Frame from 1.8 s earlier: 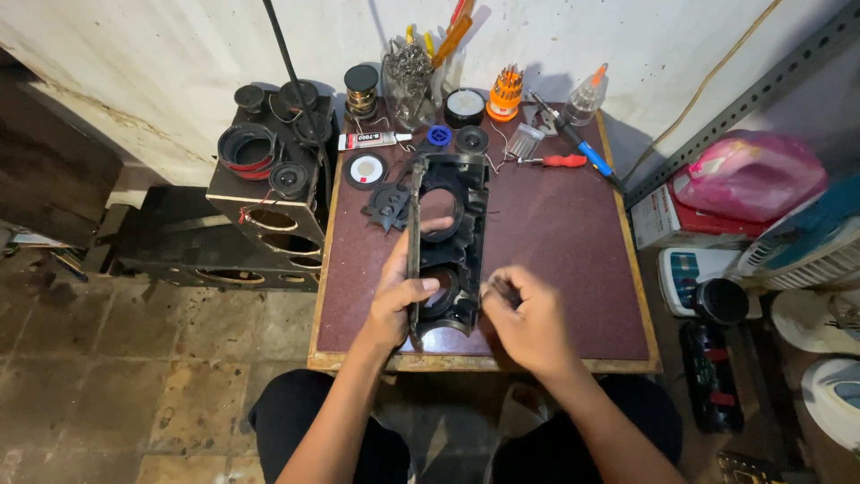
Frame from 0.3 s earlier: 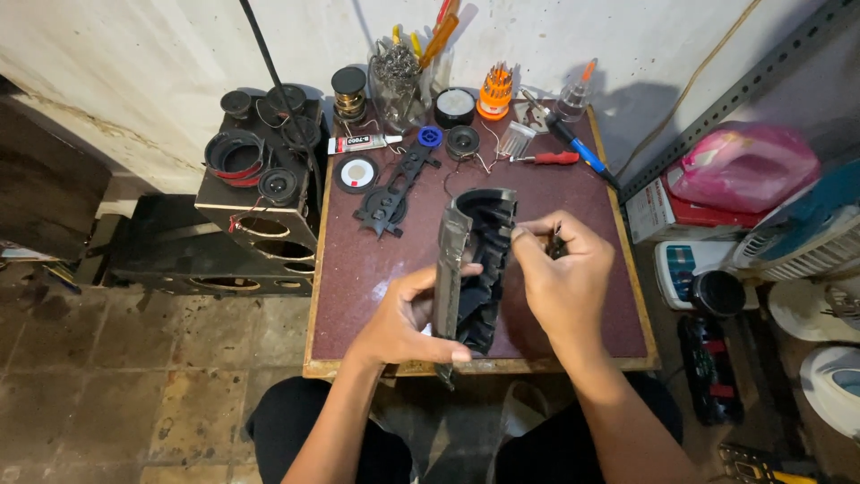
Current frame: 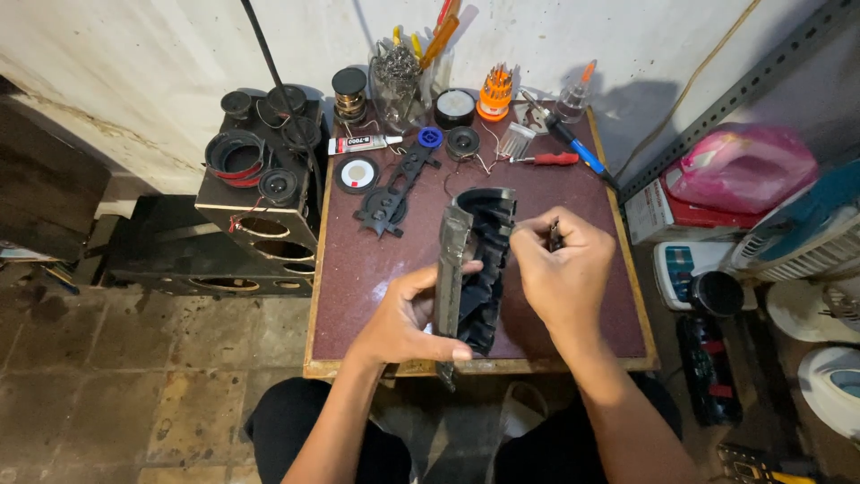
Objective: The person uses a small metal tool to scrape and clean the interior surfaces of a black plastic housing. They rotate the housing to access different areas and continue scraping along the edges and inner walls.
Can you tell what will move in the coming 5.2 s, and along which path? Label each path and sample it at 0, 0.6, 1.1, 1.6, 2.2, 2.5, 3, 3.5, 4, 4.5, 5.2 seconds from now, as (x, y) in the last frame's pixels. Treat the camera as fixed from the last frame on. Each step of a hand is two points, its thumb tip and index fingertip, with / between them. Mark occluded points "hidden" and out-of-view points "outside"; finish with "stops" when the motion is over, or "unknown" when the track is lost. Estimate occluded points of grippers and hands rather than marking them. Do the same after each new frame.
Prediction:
black plastic speaker housing: (474, 276) (472, 274) (471, 271) (469, 271) (469, 270) (468, 269) (469, 269) (469, 269) (469, 271) (450, 307) (443, 322)
small metal scraping tool: (554, 238) (558, 245) (563, 246) (543, 240) (565, 234) (560, 239) (542, 229) (571, 227) (559, 230) (521, 255) (496, 263)
left hand: (475, 358)/(476, 265) (477, 355)/(476, 259) (476, 358)/(473, 258) (476, 357)/(473, 260) (473, 355)/(468, 256) (474, 355)/(469, 256) (473, 350)/(471, 257) (475, 356)/(471, 255) (476, 361)/(475, 253) (427, 270)/(434, 240) (415, 305)/(436, 246)
right hand: (528, 234)/(517, 236) (526, 231)/(516, 233) (522, 229)/(516, 224) (519, 225)/(515, 231) (529, 218)/(518, 218) (518, 228)/(511, 225) (520, 224)/(516, 228) (526, 214)/(516, 213) (515, 225)/(506, 216) (484, 253)/(477, 246) (504, 268)/(480, 245)

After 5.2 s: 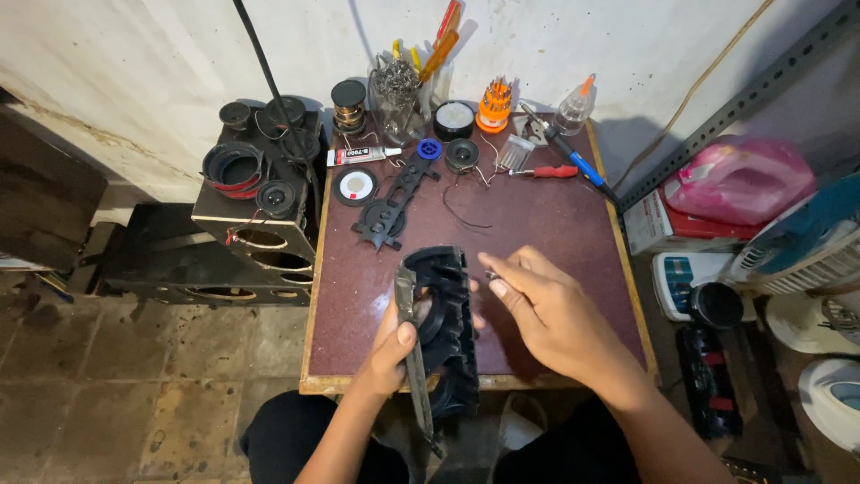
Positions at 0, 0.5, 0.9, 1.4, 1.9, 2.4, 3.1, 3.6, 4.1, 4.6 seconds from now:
small metal scraping tool: (494, 278) (481, 291) (479, 290) (482, 289) (478, 291) (478, 289) (508, 293) (483, 288) (483, 287) (511, 299)
left hand: (413, 322)/(433, 260) (428, 331)/(427, 254) (433, 336)/(432, 252) (427, 337)/(425, 251) (432, 335)/(433, 254) (430, 338)/(433, 254) (424, 334)/(426, 252) (429, 332)/(432, 257) stops
right hand: (502, 283)/(478, 260) (485, 294)/(469, 284) (485, 293)/(467, 282) (487, 293)/(471, 282) (483, 292)/(466, 279) stops

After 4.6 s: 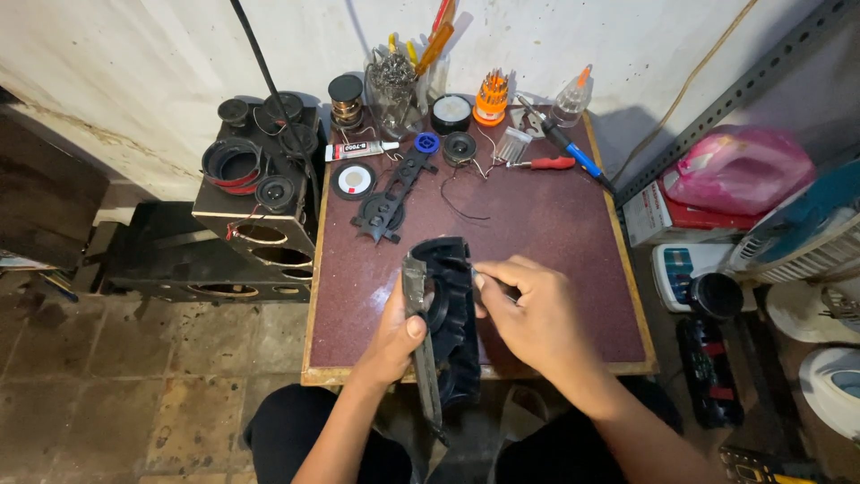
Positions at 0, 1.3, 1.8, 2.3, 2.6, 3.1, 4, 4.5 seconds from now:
black plastic speaker housing: (443, 329) (448, 339) (451, 341) (455, 341) (456, 354) (460, 345) (480, 340) (479, 342)
small metal scraping tool: (508, 289) (519, 270) (509, 272) (516, 271) (528, 302) (533, 329) (576, 317) (587, 319)
left hand: (431, 320)/(432, 245) (437, 347)/(435, 251) (452, 342)/(443, 264) (451, 341)/(451, 262) (450, 345)/(456, 255) (482, 345)/(443, 238) (519, 341)/(426, 244) (536, 343)/(415, 257)
right hand: (478, 284)/(461, 272) (481, 277)/(471, 276) (482, 274)/(480, 281) (492, 267)/(485, 271) (469, 302)/(472, 308) (489, 300)/(486, 325) (523, 285)/(511, 290) (532, 291)/(517, 293)

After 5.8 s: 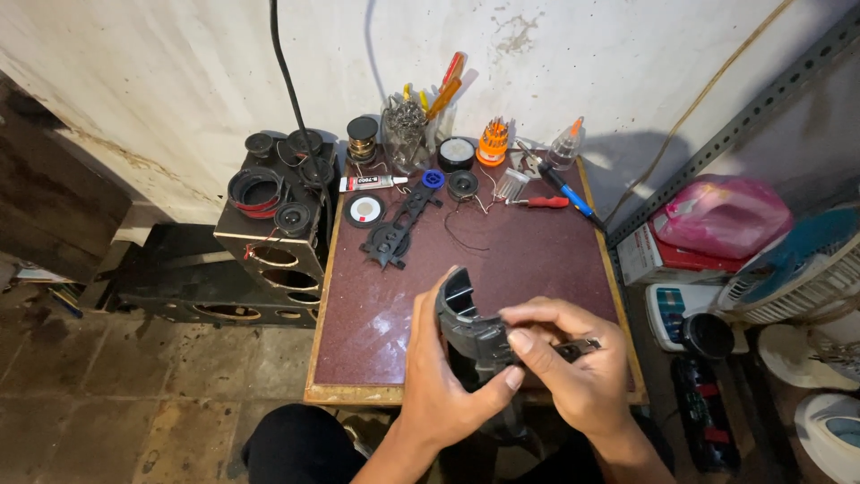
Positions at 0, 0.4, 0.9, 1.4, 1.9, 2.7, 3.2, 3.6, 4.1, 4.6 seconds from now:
black plastic speaker housing: (481, 355) (485, 360) (489, 363) (489, 361) (491, 364) (487, 358) (486, 349) (489, 353) (493, 370) (487, 385)
small metal scraping tool: (572, 350) (588, 328) (590, 329) (592, 307) (586, 313) (588, 303) (580, 299) (580, 296) (571, 314) (547, 313)
left hand: (517, 366)/(456, 271) (526, 365)/(455, 270) (533, 370)/(462, 273) (529, 360)/(464, 268) (530, 360)/(467, 271) (524, 351)/(456, 264) (523, 345)/(452, 264) (530, 347)/(459, 265) (524, 351)/(488, 282) (494, 356)/(506, 327)
right hand: (515, 332)/(504, 320) (522, 315)/(506, 323) (538, 308)/(526, 318) (535, 294)/(513, 301) (532, 297)/(518, 306) (530, 290)/(520, 298) (533, 289)/(530, 300) (536, 287)/(529, 297) (532, 289)/(526, 303) (509, 295)/(503, 303)

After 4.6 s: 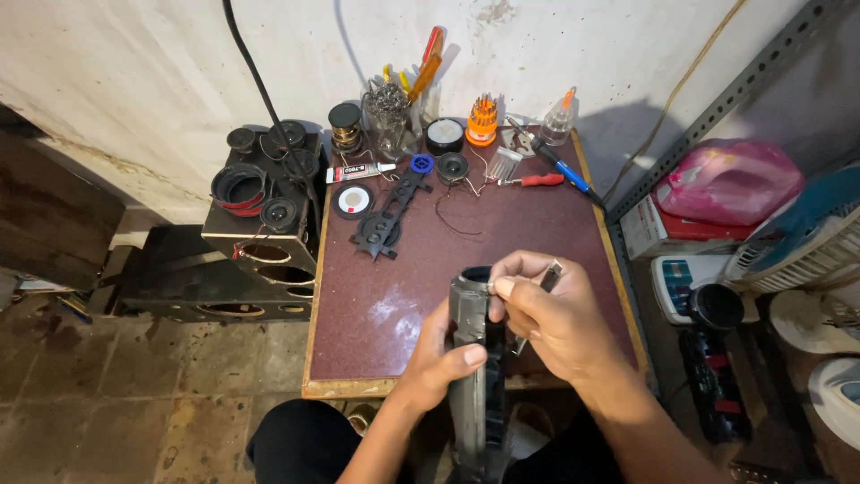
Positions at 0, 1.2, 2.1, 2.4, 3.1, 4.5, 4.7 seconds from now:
black plastic speaker housing: (477, 376) (458, 382) (477, 362) (478, 359) (476, 365) (434, 378) (410, 369)
small metal scraping tool: (539, 298) (538, 300) (566, 284) (566, 288) (566, 280) (584, 279) (576, 286)
left hand: (481, 347)/(496, 315) (443, 343)/(490, 301) (508, 341)/(455, 260) (508, 341)/(461, 261) (504, 342)/(470, 264) (430, 311)/(497, 286) (434, 320)/(461, 299)
right hand: (499, 282)/(493, 291) (484, 288)/(474, 280) (509, 283)/(495, 285) (514, 280)/(503, 291) (518, 277)/(509, 287) (539, 260)/(527, 283) (541, 283)/(533, 278)

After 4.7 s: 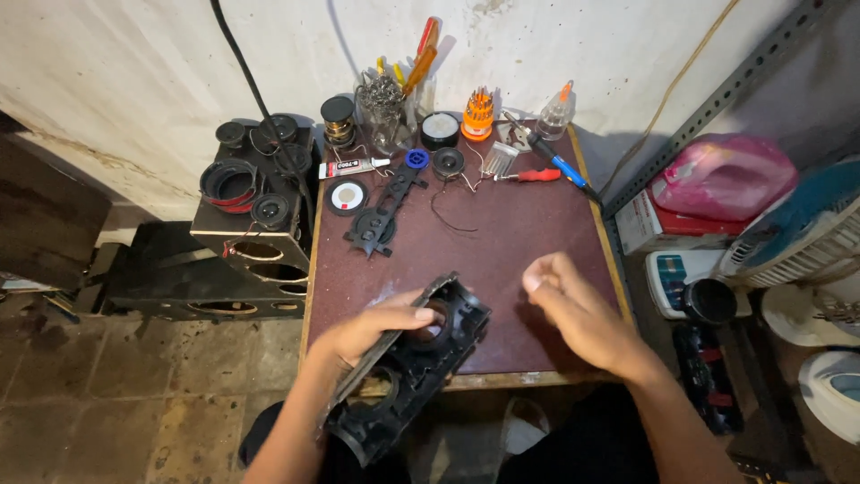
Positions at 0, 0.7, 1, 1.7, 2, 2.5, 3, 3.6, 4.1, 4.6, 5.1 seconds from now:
black plastic speaker housing: (407, 368) (431, 294) (428, 240) (404, 232) (400, 231) (403, 230) stops
small metal scraping tool: (575, 283) (548, 303) (534, 288) (516, 330) (511, 339) (511, 340) (512, 337) (490, 285) stops
left hand: (431, 319)/(458, 297) (292, 211)/(380, 219) (383, 283)/(392, 254) (450, 275)/(421, 238) (443, 272)/(418, 234) (447, 273)/(417, 232) (448, 272)/(419, 232) (450, 273)/(413, 230) (449, 273)/(417, 232) stops
right hand: (539, 281)/(530, 275) (509, 279)/(513, 272) (504, 259)/(512, 261) (505, 284)/(493, 275) (493, 288)/(482, 286) (491, 287)/(480, 289) (490, 285)/(479, 293) (495, 285)/(483, 293) (492, 282)/(486, 291) stops

